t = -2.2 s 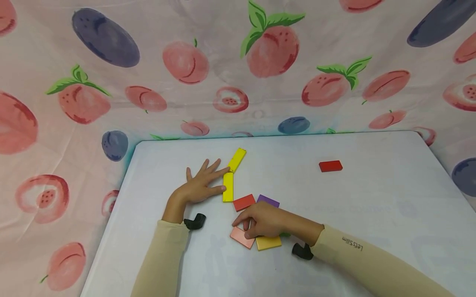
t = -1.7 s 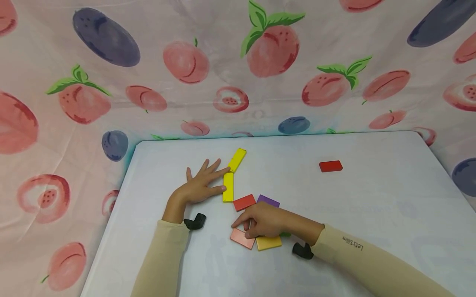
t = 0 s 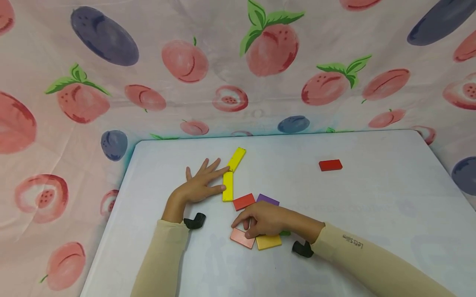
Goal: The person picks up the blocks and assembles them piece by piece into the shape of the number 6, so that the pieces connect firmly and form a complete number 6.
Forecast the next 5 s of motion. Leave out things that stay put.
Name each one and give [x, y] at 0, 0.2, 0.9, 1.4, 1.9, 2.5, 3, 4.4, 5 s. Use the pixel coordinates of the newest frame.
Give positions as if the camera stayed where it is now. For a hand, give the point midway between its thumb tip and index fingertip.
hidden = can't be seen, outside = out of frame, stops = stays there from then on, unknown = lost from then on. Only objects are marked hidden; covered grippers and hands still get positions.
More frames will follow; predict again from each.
red block: [330, 165] [330, 165] [330, 165] [330, 165] [330, 165] [329, 166] [329, 169] [313, 187] [293, 194]
right hand: [240, 233] [240, 230] [262, 196] [286, 180] [310, 164] [323, 160] [324, 167] [306, 182] [290, 189]

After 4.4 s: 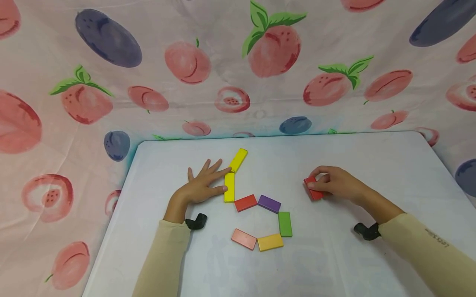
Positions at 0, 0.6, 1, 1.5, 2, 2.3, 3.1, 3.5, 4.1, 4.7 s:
red block: [315, 188] [295, 195] [283, 198] [266, 201] [250, 204] [244, 207] [231, 212] [229, 216] stops
right hand: [308, 183] [292, 190] [281, 194] [265, 196] [250, 201] [245, 203] [233, 209] [231, 212] [231, 214] [231, 216]

